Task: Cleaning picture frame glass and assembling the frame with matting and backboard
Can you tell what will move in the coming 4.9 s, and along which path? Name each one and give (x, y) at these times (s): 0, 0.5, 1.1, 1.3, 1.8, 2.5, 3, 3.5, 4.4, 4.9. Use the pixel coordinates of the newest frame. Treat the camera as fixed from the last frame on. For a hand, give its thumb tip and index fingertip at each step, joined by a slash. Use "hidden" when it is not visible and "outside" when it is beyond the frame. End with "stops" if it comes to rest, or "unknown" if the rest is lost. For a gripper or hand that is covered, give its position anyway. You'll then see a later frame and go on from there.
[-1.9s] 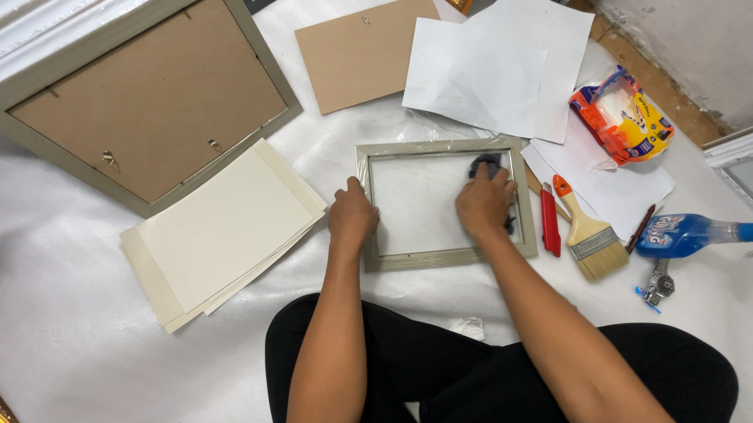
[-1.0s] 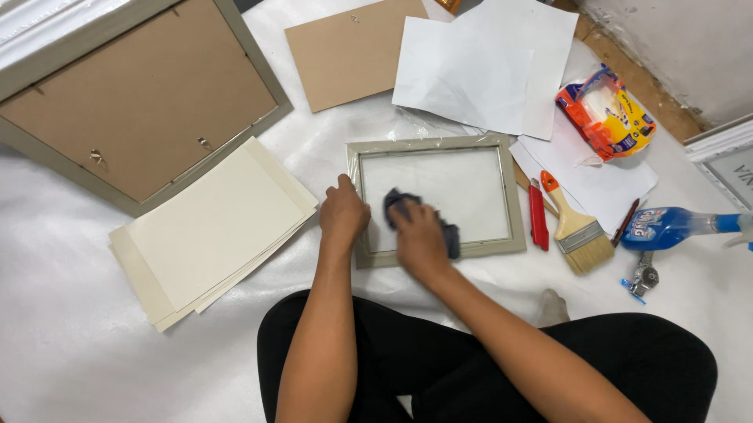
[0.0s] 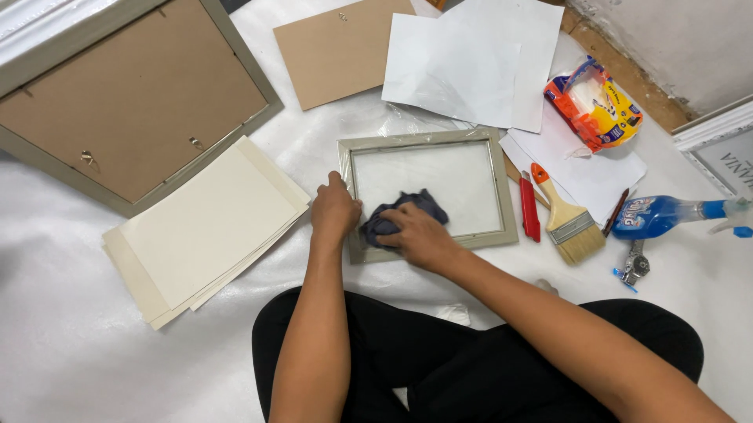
dark grey cloth: (402, 214) (429, 192) (478, 163) (452, 168) (415, 173) (417, 207) (446, 213) (465, 189) (479, 169) (383, 189)
right hand: (394, 240)/(379, 242) (419, 207)/(419, 187) (471, 167)/(475, 155) (441, 173)/(450, 159) (410, 183)/(408, 166) (419, 222)/(401, 219) (439, 237)/(424, 240) (469, 202)/(453, 196) (471, 169)/(478, 159) (385, 204)/(363, 193)

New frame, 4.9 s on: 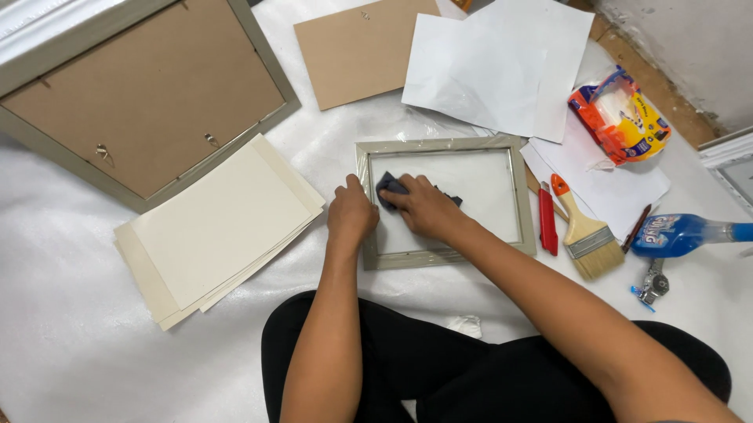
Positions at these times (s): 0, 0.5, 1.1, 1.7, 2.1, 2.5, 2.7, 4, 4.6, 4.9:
dark grey cloth: (402, 190) (580, 272) stops
small grey picture frame with glass: (445, 202) (439, 199) (434, 200) stops
clear plastic film: (438, 127) (438, 127) (438, 127) (438, 127) (438, 127) (439, 146) (450, 177) (428, 196) (419, 201) (416, 196)
left hand: (371, 208)/(357, 192) (370, 205)/(352, 191) (375, 199)/(353, 185) (375, 197)/(352, 186) (405, 138)/(399, 115) (413, 136)/(408, 132) (437, 167)/(433, 163) (448, 222)/(437, 193) (441, 242)/(426, 211) (438, 230)/(429, 222)
right hand: (404, 207)/(383, 194) (563, 233)/(555, 213) (522, 209)/(517, 191) (513, 209)/(512, 192) (509, 211)/(506, 198) (517, 205)/(510, 193) (517, 202)/(511, 189) (486, 204)/(488, 217) (479, 223)/(470, 208) (489, 218)/(478, 205)

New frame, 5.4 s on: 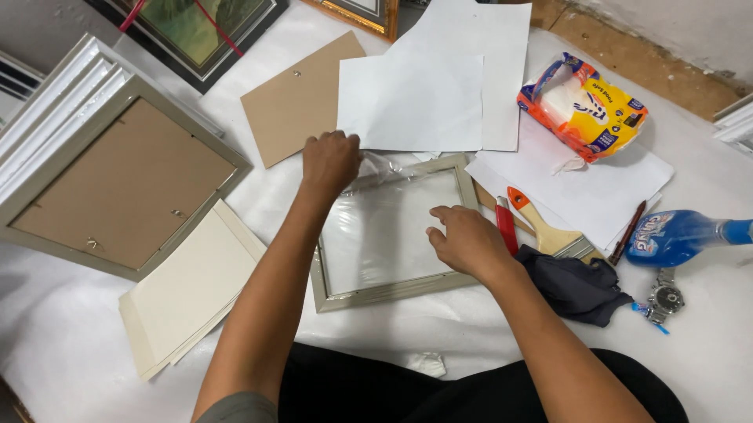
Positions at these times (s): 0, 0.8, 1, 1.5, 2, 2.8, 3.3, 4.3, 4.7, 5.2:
white paper sheet: (411, 103) (417, 100) (415, 102) (347, 33) (372, 243) (389, 242) (388, 241) (389, 236) (383, 230) (384, 231)
clear plastic film: (382, 176) (373, 154) (355, 149) stops
left hand: (355, 158)/(350, 148) (358, 97)/(339, 104) (359, 99)/(344, 99) (277, 48)/(267, 34) (306, 254)/(309, 246) (336, 257)/(322, 233) (373, 276)/(354, 236) (377, 288)/(359, 242) (363, 276)/(340, 233) (337, 289)/(317, 235)
right hand: (436, 233)/(436, 216) (435, 236)/(431, 221) (432, 236)/(430, 221) (454, 207)/(468, 180) (458, 212)/(470, 192) (469, 249)/(471, 239) (436, 261)/(430, 223) (426, 258)/(426, 225) (433, 260)/(426, 218) (442, 261)/(428, 215)

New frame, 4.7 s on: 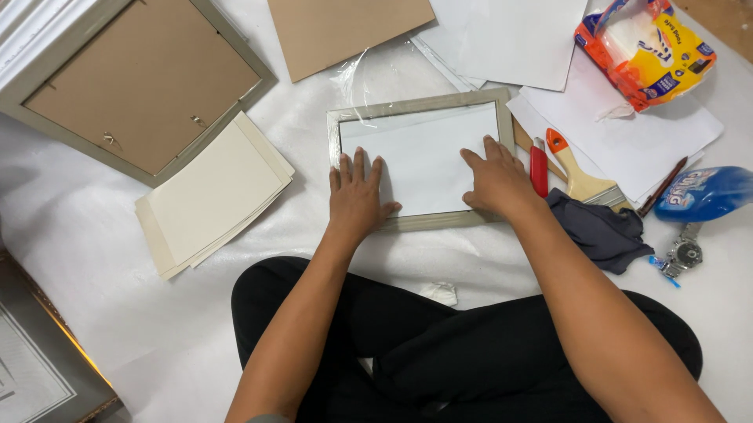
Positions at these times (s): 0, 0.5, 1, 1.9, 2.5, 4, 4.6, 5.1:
clear plastic film: (376, 80) (376, 80) (376, 80) (385, 74) (385, 95) (420, 161) (426, 152) (428, 158)
left hand: (397, 205)/(378, 160) (370, 216)/(354, 160) (367, 211)/(351, 164) (375, 85)/(348, 65) (361, 72)/(350, 74) (392, 196)/(402, 184) (413, 201)/(410, 193) (407, 207)/(414, 203)
right hand: (470, 197)/(467, 154) (478, 200)/(469, 152) (477, 200)/(471, 151) (461, 194)/(466, 152) (462, 186)/(469, 148) (473, 157)/(482, 76) (439, 208)/(396, 174) (480, 184)/(471, 167)

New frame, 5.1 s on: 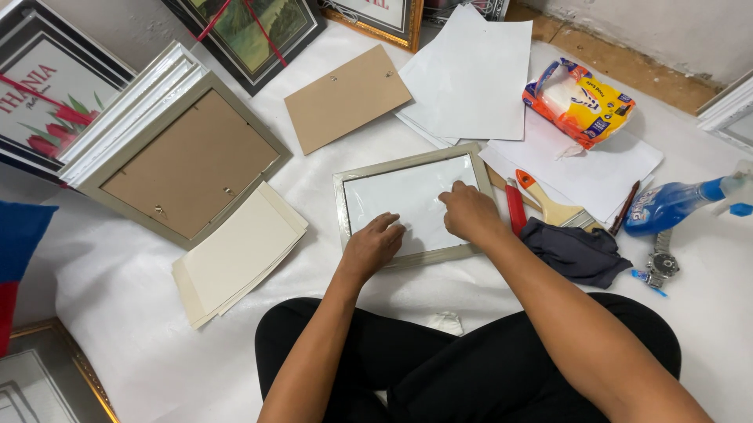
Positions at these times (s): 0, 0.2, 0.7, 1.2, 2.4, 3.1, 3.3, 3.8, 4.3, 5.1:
left hand: (396, 234)/(402, 230) (386, 238)/(393, 232) (357, 243)/(359, 241) (358, 248)/(358, 250) (383, 269)/(368, 253) (384, 268)/(384, 249) (386, 268)/(387, 250) (398, 268)/(389, 227) (398, 264)/(405, 232) (394, 203)/(385, 192)
right hand: (454, 211)/(445, 200) (470, 211)/(467, 208) (484, 210)/(480, 208) (493, 218)/(484, 219) (467, 239)/(471, 235) (446, 249)/(442, 232) (438, 257)/(427, 223) (435, 260)/(415, 222) (431, 260)/(415, 217) (427, 250)/(414, 231)

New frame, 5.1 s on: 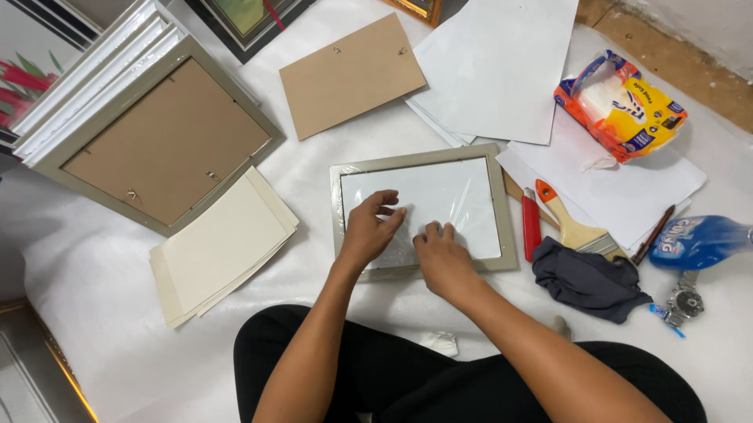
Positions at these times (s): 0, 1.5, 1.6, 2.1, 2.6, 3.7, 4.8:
brown backing board: (352, 76) (337, 211) (334, 224) (343, 236) (340, 252) (323, 271) (422, 169)
clear plastic film: (424, 211) (464, 201) (459, 206) (468, 221) (468, 221) (468, 221) hidden
left hand: (404, 213)/(394, 196) (329, 260)/(335, 266) (331, 262)/(339, 273) (335, 273)/(340, 280) (332, 284)/(336, 292) (328, 317)/(338, 318) (334, 184)/(336, 174)
right hand: (436, 263)/(424, 240) (432, 255)/(439, 230) (442, 257)/(443, 231) (491, 262)/(491, 238) (505, 312)/(506, 286) (494, 300)/(491, 276) (497, 166)/(497, 149)

